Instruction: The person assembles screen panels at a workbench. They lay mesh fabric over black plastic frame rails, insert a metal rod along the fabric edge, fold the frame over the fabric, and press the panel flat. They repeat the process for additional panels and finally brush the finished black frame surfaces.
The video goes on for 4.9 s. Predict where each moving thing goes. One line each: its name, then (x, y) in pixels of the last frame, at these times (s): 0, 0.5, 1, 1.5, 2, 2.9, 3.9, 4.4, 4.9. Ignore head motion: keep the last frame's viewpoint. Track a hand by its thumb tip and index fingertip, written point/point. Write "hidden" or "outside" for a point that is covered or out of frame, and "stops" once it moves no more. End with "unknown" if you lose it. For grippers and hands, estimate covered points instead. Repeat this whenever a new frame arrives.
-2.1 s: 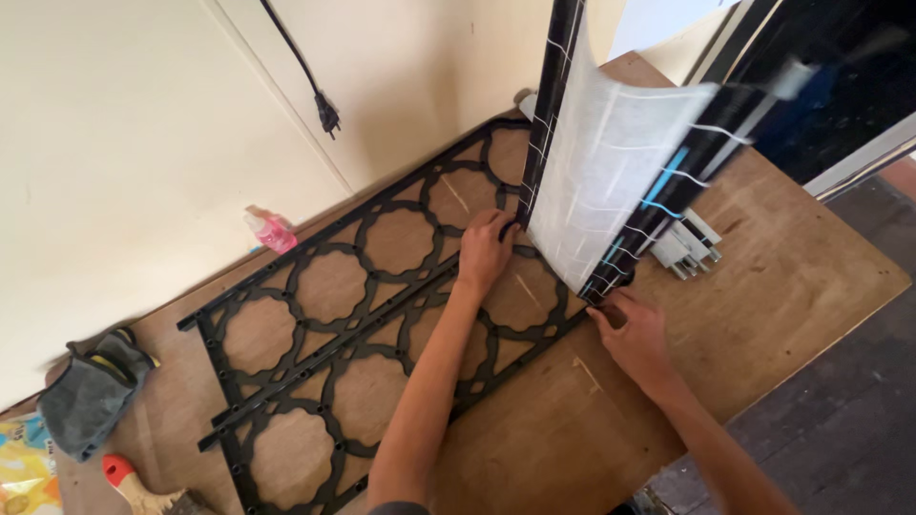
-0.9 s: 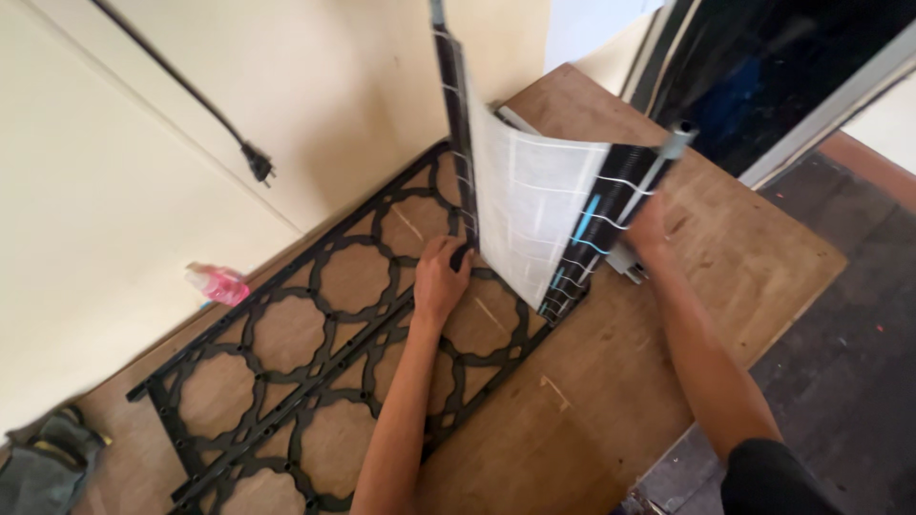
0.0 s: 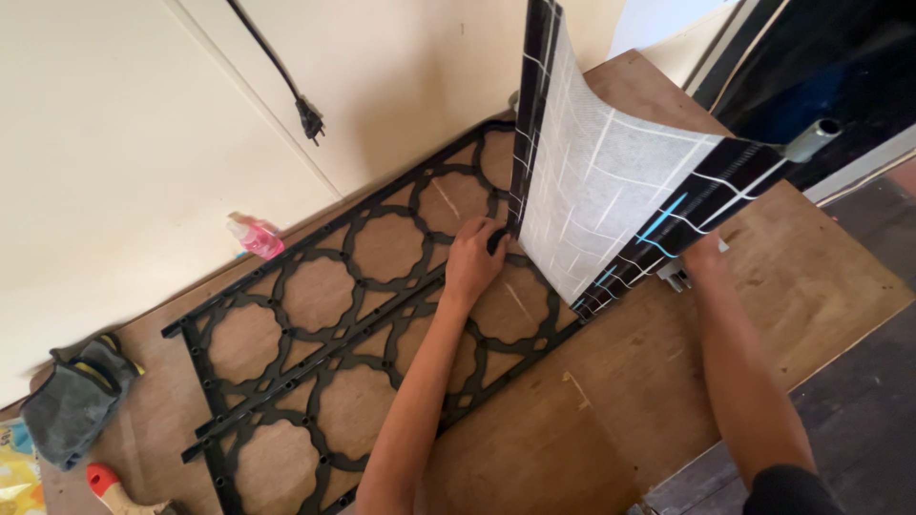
black plastic lattice frame: (398, 383) (396, 384) (396, 384) (395, 385) (393, 381) (379, 416) (405, 402) (411, 396) (416, 384)
grid-patterned fabric panel with rods: (608, 193) (605, 196) (603, 196) (596, 195) (598, 198) (564, 266) (564, 266) (588, 285) (588, 256)
grid-patterned fabric panel with rods: hidden hidden (696, 235) (695, 212) (757, 326) (430, 374) (352, 383) (356, 378) (359, 381)
left hand: (505, 237)/(500, 223) (503, 237)/(499, 224) (502, 238)/(499, 225) (501, 237)/(497, 224) (504, 236)/(498, 222) (360, 351)/(408, 324) (342, 352)/(362, 351) (350, 349)/(369, 346) (356, 349)/(375, 347)
right hand: (682, 195)/(677, 183) (667, 191)/(663, 181) (672, 180)/(675, 167) (693, 190)/(701, 179) (780, 345)/(796, 355) (463, 401)/(465, 390) (460, 346)/(455, 331) (464, 336)/(456, 320) (467, 323)/(459, 311)

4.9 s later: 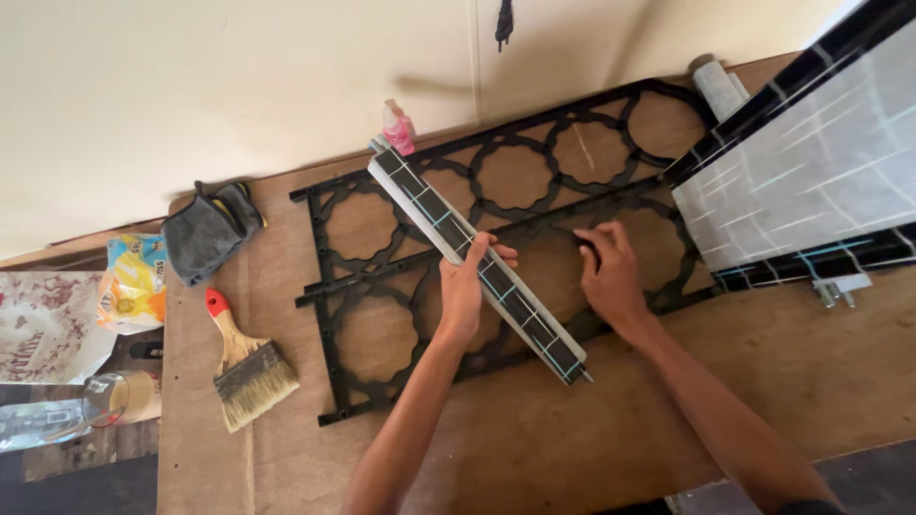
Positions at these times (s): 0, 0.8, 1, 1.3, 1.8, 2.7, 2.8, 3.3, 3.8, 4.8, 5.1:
black plastic lattice frame: (512, 293) (517, 224) (520, 204) (518, 191) (516, 197) (496, 246) (494, 239) stops
black plastic lattice frame: (478, 189) (478, 189) (478, 189) (478, 189) (478, 189) (487, 239) stops
grid-patterned fabric panel with rods: (816, 172) (804, 106) (793, 69) (782, 52) (784, 46) (797, 79) (822, 50) stops
grid-patterned fabric panel with rods: (479, 263) (483, 262) (485, 262) (487, 263) (489, 268) (492, 263) (498, 263) (604, 225) (607, 228) (548, 237) (469, 246)
bundle of folded gray fabric panels: (837, 283) (837, 283) (837, 283) (837, 283) (837, 283) (837, 283) (837, 283) (830, 221) (858, 184) (873, 222) (873, 222)
left hand: (482, 235)/(495, 241) (488, 233)/(500, 241) (488, 233)/(500, 240) (490, 234)/(502, 242) (491, 235)/(503, 244) (502, 238)/(514, 246) (507, 238)/(519, 246) (620, 197)/(626, 211) (620, 197)/(625, 210) (556, 202)/(564, 211) (470, 216)/(483, 221)
right hand: (585, 247)/(581, 233) (589, 177)/(586, 167) (584, 159)/(582, 151) (581, 150)/(579, 139) (569, 165)/(575, 144) (567, 222)/(575, 189) (608, 240)/(612, 220) (754, 235)/(832, 193) (809, 193)/(848, 171) (730, 219)/(733, 214) (546, 288)/(543, 250)

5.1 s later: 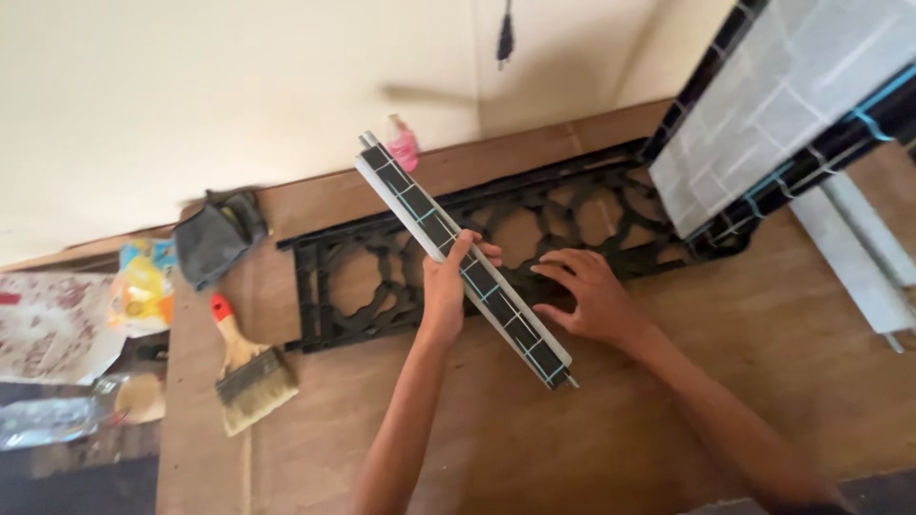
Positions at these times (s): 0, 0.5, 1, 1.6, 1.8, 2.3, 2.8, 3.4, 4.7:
black plastic lattice frame: (494, 257) (492, 258) (501, 271) (510, 269) (513, 269) (505, 273) stops
grid-patterned fabric panel with rods: (787, 114) (762, 137) (771, 147) (785, 118) (799, 120) (837, 96) stops
grid-patterned fabric panel with rods: (465, 262) (429, 261) (447, 264) (467, 266) (479, 268) (541, 250) (569, 252) (556, 262) (582, 244)
left hand: (466, 233)/(479, 237) (425, 232)/(440, 236) (445, 235)/(460, 239) (470, 237)/(482, 244) (484, 236)/(496, 245) (546, 215)/(558, 222) (562, 223)/(554, 218) (553, 227)/(558, 227) (543, 221)/(554, 227)
right hand: (540, 305)/(537, 267) (528, 320)/(527, 284) (528, 329)/(526, 299) (539, 323)/(537, 291) (543, 323)/(539, 289) (568, 286)/(557, 288) (582, 285)/(579, 282) (578, 294)/(586, 277) (624, 260)/(621, 256)

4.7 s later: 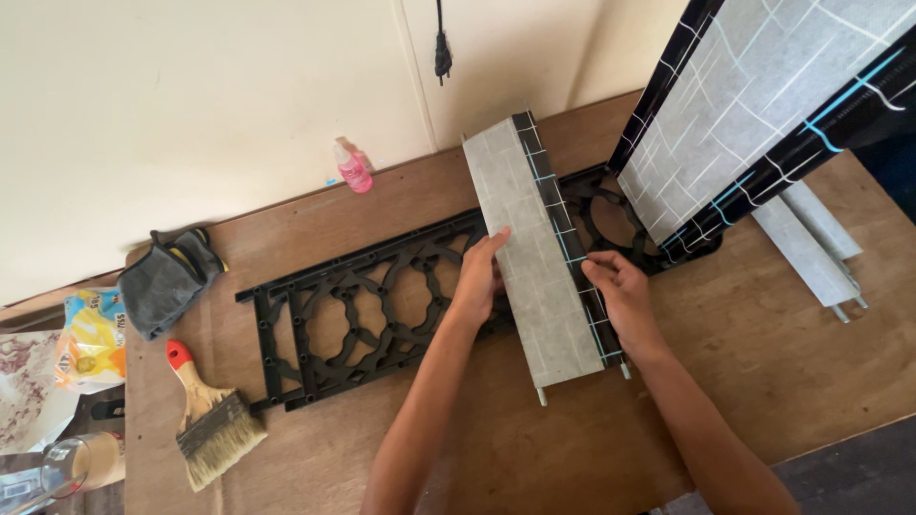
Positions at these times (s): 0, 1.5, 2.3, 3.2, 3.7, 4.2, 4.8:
grid-patterned fabric panel with rods: (544, 250) (538, 235) (582, 134) (646, 119) (651, 106) (654, 111) (664, 116)
left hand: (504, 231)/(516, 235) (481, 258)/(478, 240) (493, 156)/(497, 135) (541, 106)/(544, 77) (543, 108)/(546, 79) (546, 120)/(554, 90) (551, 125)/(558, 97)
right hand: (585, 262)/(583, 258) (606, 255)/(604, 249) (647, 219)/(662, 209) (636, 227)/(659, 213) (634, 228)/(656, 218) (635, 234)/(656, 221) (621, 252)/(641, 238)

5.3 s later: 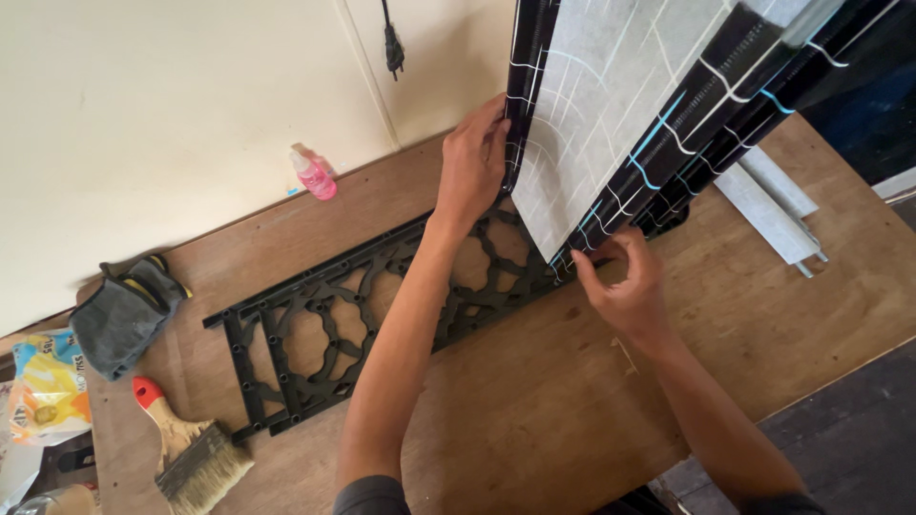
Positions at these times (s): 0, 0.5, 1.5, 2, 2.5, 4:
grid-patterned fabric panel with rods: (623, 107) (621, 102) (619, 103) (598, 110) (593, 114) (590, 60)
left hand: (504, 125)/(508, 95) (504, 123)/(507, 93) (504, 124)/(509, 94) (499, 176)/(506, 145) (500, 191)/(497, 179) (735, 149)/outside
right hand: (576, 252)/(599, 238) (556, 283)/(565, 273) (559, 283)/(569, 278) (559, 283)/(568, 278) (559, 281)/(567, 275) (556, 285)/(559, 271)

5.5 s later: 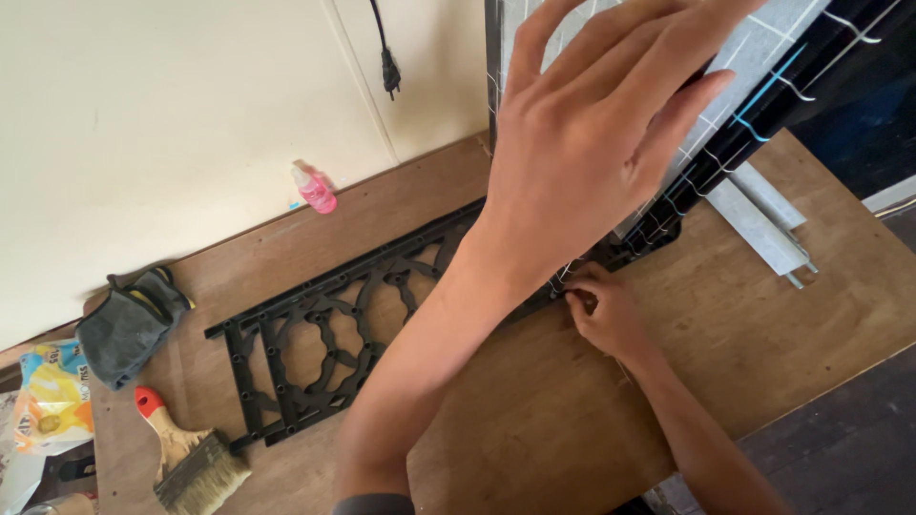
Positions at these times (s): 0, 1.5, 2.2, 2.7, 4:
grid-patterned fabric panel with rods: (594, 100) (602, 104) (600, 110) (584, 105) (519, 121)
left hand: (724, 66)/outside (710, 80)/(729, 31) (701, 86)/(685, 2) (652, 149)/(600, 50) (621, 319)/(620, 305)
right hand: (566, 294)/(566, 286) (553, 299)/(560, 291) (555, 299)/(565, 290) (553, 294)/(563, 285) (607, 264)/(606, 252)

